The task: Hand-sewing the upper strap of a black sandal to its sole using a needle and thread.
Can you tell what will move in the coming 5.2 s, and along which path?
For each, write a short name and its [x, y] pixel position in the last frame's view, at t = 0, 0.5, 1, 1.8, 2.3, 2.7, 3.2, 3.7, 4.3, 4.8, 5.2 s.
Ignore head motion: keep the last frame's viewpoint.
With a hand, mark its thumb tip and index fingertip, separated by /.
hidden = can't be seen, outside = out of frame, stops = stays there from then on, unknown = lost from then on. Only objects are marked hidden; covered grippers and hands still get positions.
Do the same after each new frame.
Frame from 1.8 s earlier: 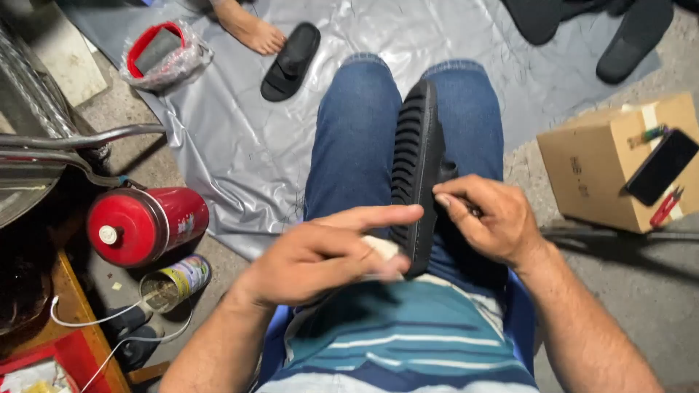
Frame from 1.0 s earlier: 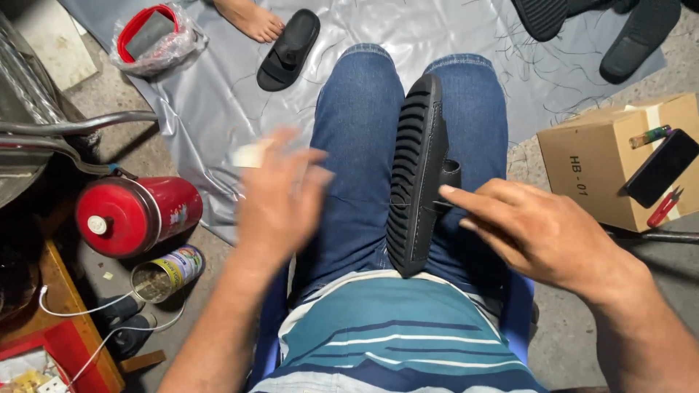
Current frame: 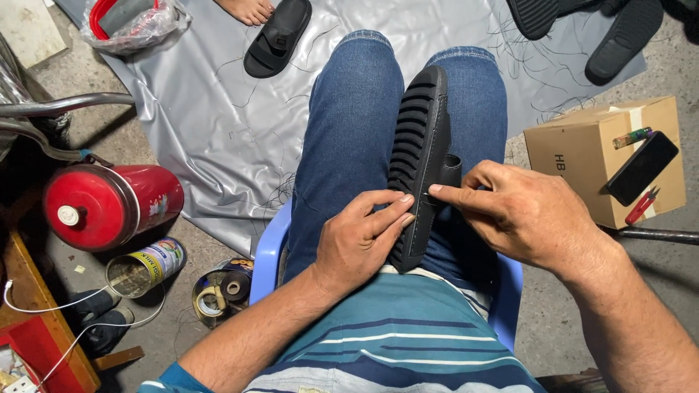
sewing awl with wooden handle: [464, 202] [460, 205] [467, 202] [493, 208] [509, 212] [490, 213] [464, 225] [475, 214] [489, 200] [502, 221] [470, 201]
thin black sewing thread: [338, 203] [321, 206] [397, 194] [436, 200] [463, 205] [451, 208] [437, 223] [473, 185] [442, 197] [402, 203] hidden
left hand: [407, 220]/[412, 200] [411, 226]/[412, 206] [375, 221]/[380, 210] [403, 221]/[443, 183] [437, 221]/[448, 181] [443, 204]/[444, 204] [426, 241]/[428, 233] [398, 227]/[412, 185] [421, 271]/[429, 188] [301, 165]/[320, 197] [419, 224]/[420, 187]
right hand: [466, 211]/[434, 188] [451, 207]/[435, 197] [449, 213]/[441, 194] [457, 220]/[444, 195] [515, 234]/[480, 188] [464, 218]/[452, 182] [447, 227]/[457, 217] [493, 202]/[525, 156] [460, 194]/[451, 184] [489, 237]/[479, 185] [477, 215]/[444, 186]

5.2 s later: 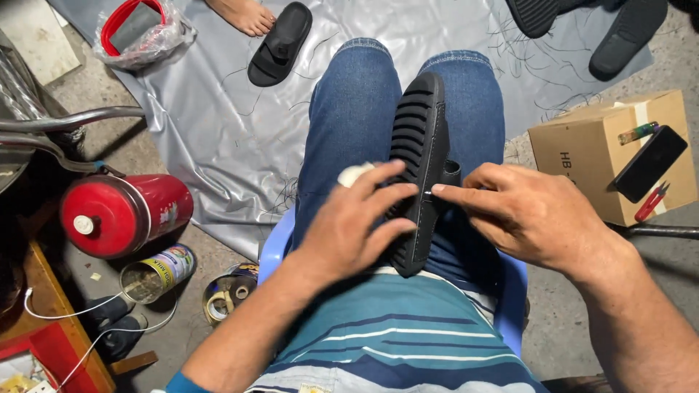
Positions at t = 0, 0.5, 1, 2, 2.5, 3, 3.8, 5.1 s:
sewing awl with wooden handle: [464, 201] [463, 207] [460, 200] [468, 203] hidden hidden [465, 224] [494, 195]
thin black sewing thread: hidden hidden hidden hidden hidden hidden [433, 217] [446, 176]
left hand: [413, 225]/[412, 189] [419, 223]/[410, 199] [412, 220]/[411, 201] [407, 208]/[421, 201] [385, 207]/[430, 172] [428, 204]/[437, 193] [418, 234]/[418, 226] [395, 210]/[416, 184]
right hand: [472, 215]/[438, 187] [469, 215]/[433, 187] [448, 205]/[431, 186] [453, 211]/[432, 188] [489, 238]/[447, 191] [514, 225]/[472, 186] [446, 210]/[449, 192] [460, 175]/[448, 167]

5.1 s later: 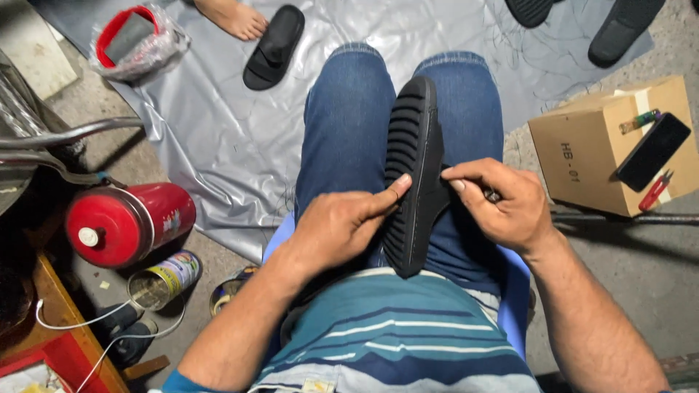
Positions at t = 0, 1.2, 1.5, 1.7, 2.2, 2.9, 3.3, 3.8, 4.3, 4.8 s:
sewing awl with wooden handle: [488, 193] [465, 194] [459, 194] [457, 190] [471, 196] stops
thin black sewing thread: [439, 177] [311, 216] [311, 216] hidden hidden hidden hidden hidden hidden hidden
left hand: [389, 214]/[409, 187] [410, 217]/[405, 195] [408, 217]/[402, 198] [406, 214]/[400, 195] [422, 245]/[405, 196] [416, 241]/[404, 197] [415, 247]/[403, 202] [412, 246]/[398, 206] [399, 235]/[400, 204] [375, 222]/[379, 221]
right hand: [452, 176]/[440, 169] [458, 215]/[429, 184] [447, 199]/[424, 184] [433, 191]/[425, 181] [593, 119]/[574, 123] [636, 146]/[672, 155] [633, 143]/[682, 153] [633, 144]/[680, 150] [636, 143]/[689, 149] [521, 176]/[506, 144]

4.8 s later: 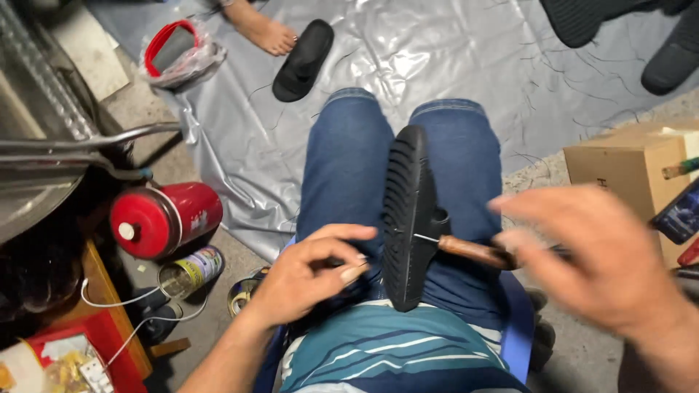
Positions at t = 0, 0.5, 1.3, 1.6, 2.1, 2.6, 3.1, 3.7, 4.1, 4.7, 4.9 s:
black sandal with ribbed sole: [411, 218] [400, 218] [393, 224] [394, 221] [391, 224] [394, 222] [394, 226] [393, 223] [395, 220] stops
sewing awl with wooden handle: [470, 250] [444, 243] hidden hidden [456, 253] [468, 267] [473, 243] [464, 214] [492, 252] [450, 232] [449, 232]
thin black sewing thread: hidden [371, 241] [423, 252] [420, 256] [391, 259] [395, 255] [410, 252] [395, 232] [365, 262] [275, 261] [275, 261]
left hand: [358, 271]/[362, 270] [368, 236]/[359, 212] [367, 251]/[383, 216] [404, 268]/[413, 232] [380, 263]/[387, 257] [384, 274]/[389, 265] [358, 259]/[369, 246] [381, 268]/[380, 227] [292, 230]/[309, 243] [387, 259]/[377, 234] [388, 261]/[376, 237]
right hand: [509, 245]/[498, 208] [422, 265]/[404, 232] [511, 274]/[471, 216] [482, 284]/[445, 228] [422, 253]/[420, 241] [423, 288]/[440, 300] [443, 249]/[450, 235] [422, 212]/[421, 206] [457, 280]/[449, 237] [444, 251]/[409, 226] [443, 249]/[409, 223]

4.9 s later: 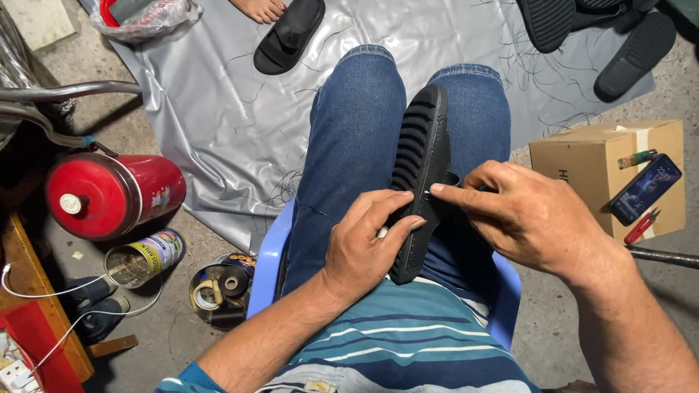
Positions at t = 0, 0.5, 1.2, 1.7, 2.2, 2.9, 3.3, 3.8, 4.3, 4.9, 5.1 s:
black sandal with ribbed sole: [422, 182] [422, 187] [425, 187] [426, 184] [430, 180] [430, 186] [429, 186] [432, 188] [436, 189] [432, 192] [432, 194]
sewing awl with wooden handle: [464, 201] [467, 208] [471, 211] [469, 209] [464, 204] [473, 208] [499, 212] [532, 216] [507, 228] [469, 234] [491, 229]
thin black sewing thread: [315, 211] [315, 211] [315, 211] [315, 211] [315, 211] [404, 210] [437, 209] [480, 207] [461, 219] [437, 231] [437, 238]
left hand: [419, 222]/[408, 197] [417, 227]/[410, 203] [419, 229]/[417, 206] [421, 227]/[418, 210] [432, 230]/[429, 209] [397, 199]/[398, 179] [397, 218]/[450, 179] [454, 220]/[460, 201] [454, 213]/[453, 212] [417, 237]/[425, 232] [413, 236]/[421, 231]
right hand: [469, 212]/[436, 187] [477, 219]/[436, 194] [485, 223]/[442, 195] [466, 213]/[442, 195] [446, 205]/[448, 197] [457, 219]/[447, 195] [483, 244]/[450, 197] [539, 237]/[501, 194] [469, 234]/[480, 160] [451, 225]/[451, 214] [460, 234]/[454, 234]

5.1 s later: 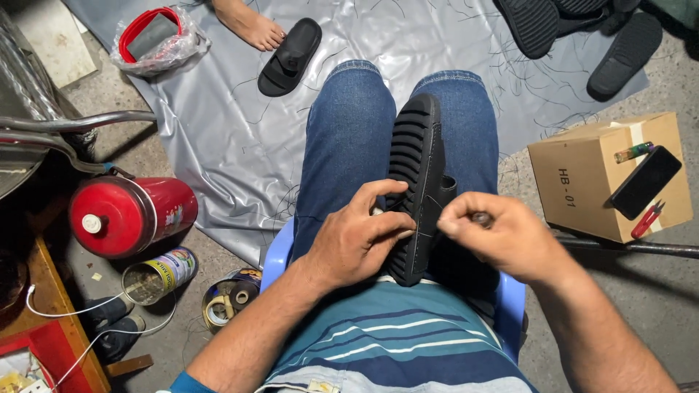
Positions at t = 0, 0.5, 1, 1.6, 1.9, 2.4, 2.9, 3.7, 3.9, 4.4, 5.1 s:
sewing awl with wooden handle: [479, 219] [536, 126] [536, 89] [488, 173] [471, 204] [464, 201] [461, 199] [456, 195] [457, 196] [461, 198] [466, 200]
thin black sewing thread: [428, 230] hidden hidden [398, 212] [371, 215] [321, 219] [321, 219] [391, 210] [396, 207] [408, 201] [427, 193]
left hand: [405, 229]/[412, 224] [376, 276]/[398, 292] [393, 215]/[416, 185] [266, 172]/[268, 161] [419, 225]/[410, 192] [418, 222]/[410, 196] [415, 219]/[414, 199] [354, 221]/[356, 216] [401, 214]/[415, 210] [378, 206]/[425, 170] [411, 206]/[416, 199]
right hand: [451, 226]/[446, 227] [533, 118]/[522, 124] [527, 78]/[528, 91] [565, 197]/[576, 146] [480, 215]/[442, 190] [474, 208]/[434, 187] [465, 215]/[434, 186] [450, 205]/[432, 187] [455, 208]/[428, 184] [522, 214]/[482, 171] [447, 194]/[442, 190]

